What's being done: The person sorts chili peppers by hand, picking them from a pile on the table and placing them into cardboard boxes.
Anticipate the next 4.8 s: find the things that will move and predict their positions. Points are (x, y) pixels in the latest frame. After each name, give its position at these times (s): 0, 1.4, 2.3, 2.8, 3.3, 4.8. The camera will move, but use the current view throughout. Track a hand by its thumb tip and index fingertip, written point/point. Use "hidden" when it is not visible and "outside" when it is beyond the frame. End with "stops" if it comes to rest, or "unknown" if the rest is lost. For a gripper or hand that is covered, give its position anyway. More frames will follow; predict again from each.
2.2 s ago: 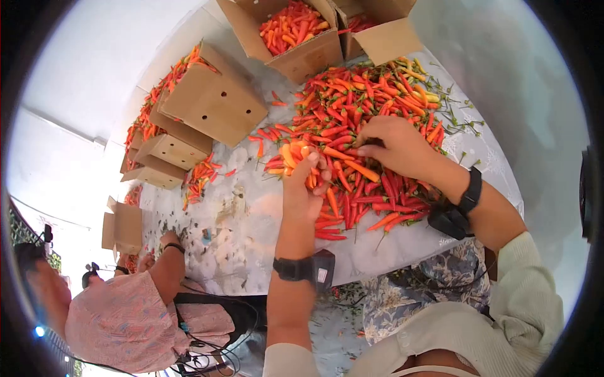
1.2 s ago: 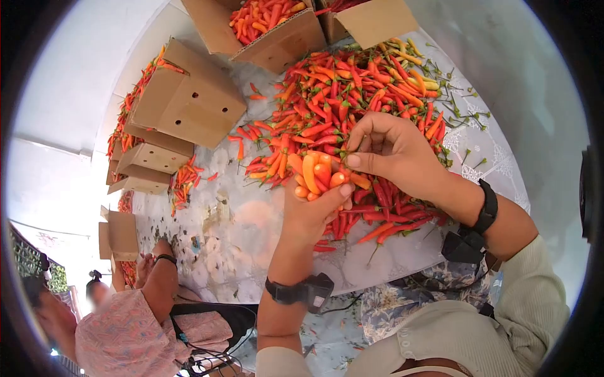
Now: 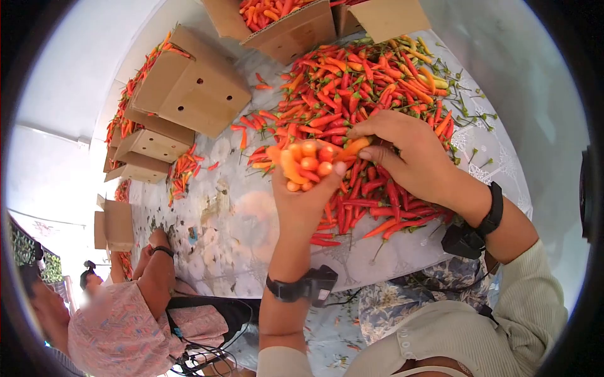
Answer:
bunch of orange chili peppers: (305, 164) (320, 167) (317, 143) outside hidden hidden
yellow-orange chili pepper: (355, 147) (349, 159) hidden hidden hidden hidden
left hand: (340, 166)/(318, 148) (350, 180)/(334, 156) (355, 151)/(331, 131) outside (331, 13)/(311, 8) (299, 24)/(285, 13)
right hand: (366, 152)/(361, 134) (438, 50)/(441, 47) (412, 95)/(418, 100) (388, 116)/(396, 109) (385, 130)/(388, 124) (416, 89)/(413, 82)

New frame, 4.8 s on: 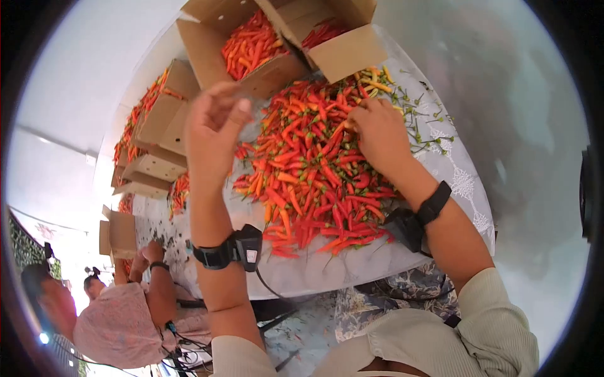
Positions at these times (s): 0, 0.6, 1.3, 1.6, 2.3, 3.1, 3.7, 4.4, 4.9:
bunch of red and orange chili peppers: hidden hidden (296, 186) (302, 183) (223, 183) (269, 191) (280, 189) (290, 195) (268, 182)
long orange chili pepper: hidden hidden hidden hidden hidden (280, 177) (288, 188) hidden hidden
left hand: (242, 101)/(236, 87) (268, 167)/(270, 165) (305, 193)/(301, 181) (304, 192)/(305, 185) (232, 176)/(232, 177) (273, 188)/(278, 188) (285, 191)/(286, 177) (299, 197)/(302, 188) (274, 182)/(278, 176)
right hand: (361, 126)/(358, 119) (329, 160)/(316, 155) (297, 184)/(299, 177) (303, 180)/(312, 178) (325, 153)/(322, 148) (304, 189)/(291, 174) (296, 201)/(299, 190) (304, 195)/(306, 191) (318, 160)/(320, 150)

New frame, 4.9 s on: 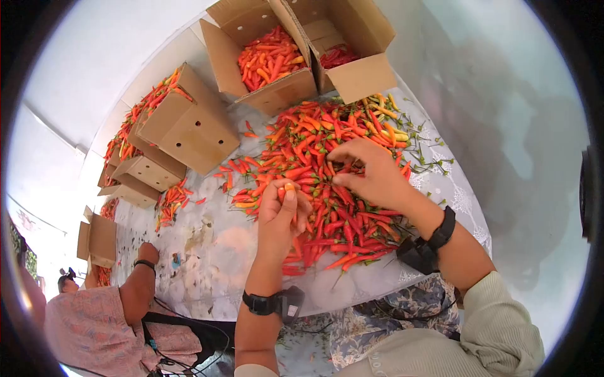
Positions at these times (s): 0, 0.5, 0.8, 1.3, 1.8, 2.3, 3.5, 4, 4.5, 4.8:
bunch of red and orange chili peppers: (286, 191) (287, 196) (285, 196) (290, 206) (303, 211) (292, 202) (288, 202) (280, 200) (273, 201) (295, 206)
slim orange chili pepper: hidden (365, 148) (316, 194) (314, 199) (320, 206) (304, 196) hidden hidden hidden hidden
large red chili pepper: hidden hidden hidden hidden hidden hidden hidden (342, 149) (310, 195) (319, 195)
left hand: (293, 191)/(295, 186) (297, 194)/(296, 192) (294, 191)/(295, 191) (310, 202)/(310, 193) (319, 207)/(321, 200) (300, 199)/(307, 193) (301, 197)/(302, 194) (296, 192)/(291, 191) (295, 194)/(292, 189) (320, 205)/(314, 194)
right hand: (338, 172)/(341, 162) (370, 143)/(376, 140) (329, 188)/(326, 178) (321, 198)/(320, 192) (323, 200)/(328, 198) (344, 153)/(346, 180) (325, 192)/(330, 189) (353, 161)/(366, 155) (325, 189)/(324, 179) (324, 186)/(331, 186)

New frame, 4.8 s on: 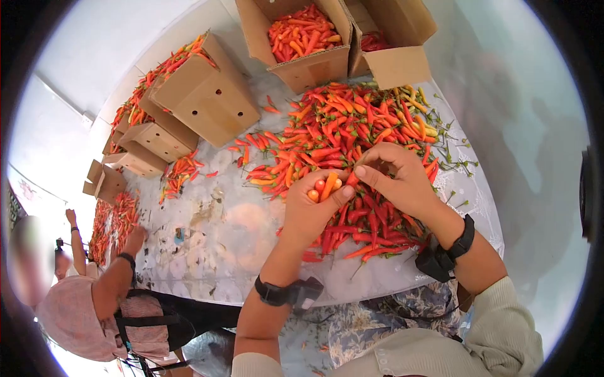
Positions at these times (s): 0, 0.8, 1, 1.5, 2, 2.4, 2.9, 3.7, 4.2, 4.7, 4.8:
bunch of red and orange chili peppers: (324, 188) (319, 185) (325, 189) (312, 183) (320, 184) (317, 184) (319, 185) (323, 189) (325, 194) (330, 198) (323, 192)
small orange chili pepper: hidden hidden hidden hidden hidden (371, 134) (350, 194) (349, 186) (353, 193) (356, 199) (346, 191)
left hand: (352, 190)/(345, 177) (339, 183)/(333, 173) (344, 188)/(340, 181) (324, 172)/(334, 175) (338, 180)/(337, 175) (332, 178)/(334, 179) (333, 177)/(338, 178) (342, 185)/(344, 180) (349, 191)/(350, 188) (350, 197)/(352, 191) (339, 189)/(344, 187)
right hand: (360, 169)/(366, 171) (374, 163)/(370, 152) (357, 185)/(354, 174) (356, 179)/(345, 162) (397, 140)/(387, 129) (387, 141)/(385, 128) (356, 187)/(352, 180) (354, 181)/(353, 177) (355, 181)/(359, 189) (361, 175)/(359, 184) (365, 163)/(362, 170)

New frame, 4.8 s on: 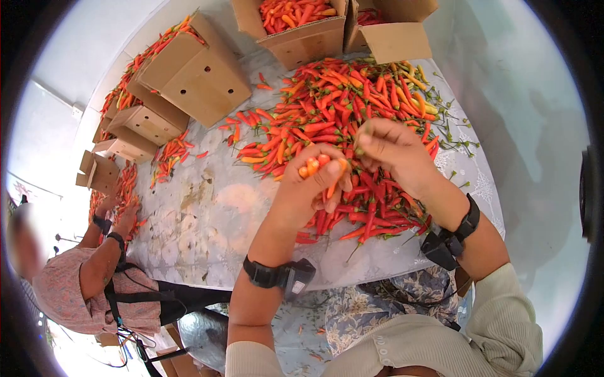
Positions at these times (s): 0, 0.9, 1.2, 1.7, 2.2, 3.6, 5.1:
bunch of red and orange chili peppers: (317, 167) (271, 153) (278, 149) (328, 175) (327, 173) (309, 160) (300, 155)
left hand: (334, 164)/(340, 162) (263, 134)/(271, 127) (296, 141)/(292, 137) (359, 184)/(346, 172) (357, 179)/(349, 166) (326, 155)/(332, 148) (318, 146)/(316, 139)
right hand: (362, 135)/(359, 144) (308, 133)/(304, 124) (329, 132)/(336, 119) (356, 166)/(360, 166) (356, 166)/(369, 162) (389, 111)/(391, 113) (361, 158)/(359, 132)

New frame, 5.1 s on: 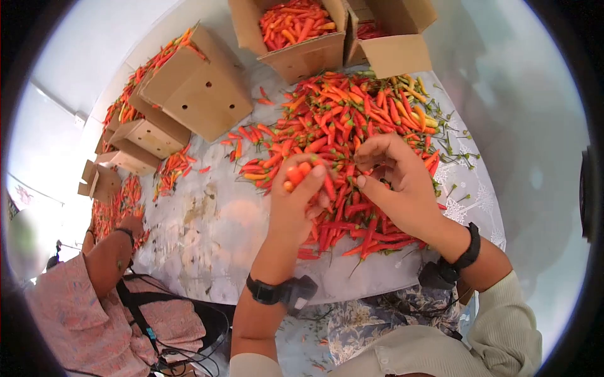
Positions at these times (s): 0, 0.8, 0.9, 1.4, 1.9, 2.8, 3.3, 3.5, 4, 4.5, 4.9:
bunch of red and orange chili peppers: (302, 175) (308, 172) (300, 178) (316, 186) (325, 190) (284, 171) (299, 175) (320, 183) (331, 190) (301, 177) (297, 173)
left hand: (320, 167)/(317, 159) (314, 173)/(310, 163) (314, 175)/(310, 165) (344, 186)/(340, 177) (354, 195)/(349, 183) (303, 162)/(299, 160) (320, 165)/(317, 161) (345, 181)/(342, 172) (356, 194)/(351, 178) (324, 172)/(317, 164) (315, 165)/(317, 163)
right hand: (361, 179)/(360, 152) outside outside (347, 175)/(346, 169) (359, 176)/(361, 180) (366, 176)/(353, 170) (361, 167)/(363, 159) (358, 176)/(358, 168) (359, 171)/(362, 178) (369, 167)/(377, 153) (368, 190)/(373, 182)

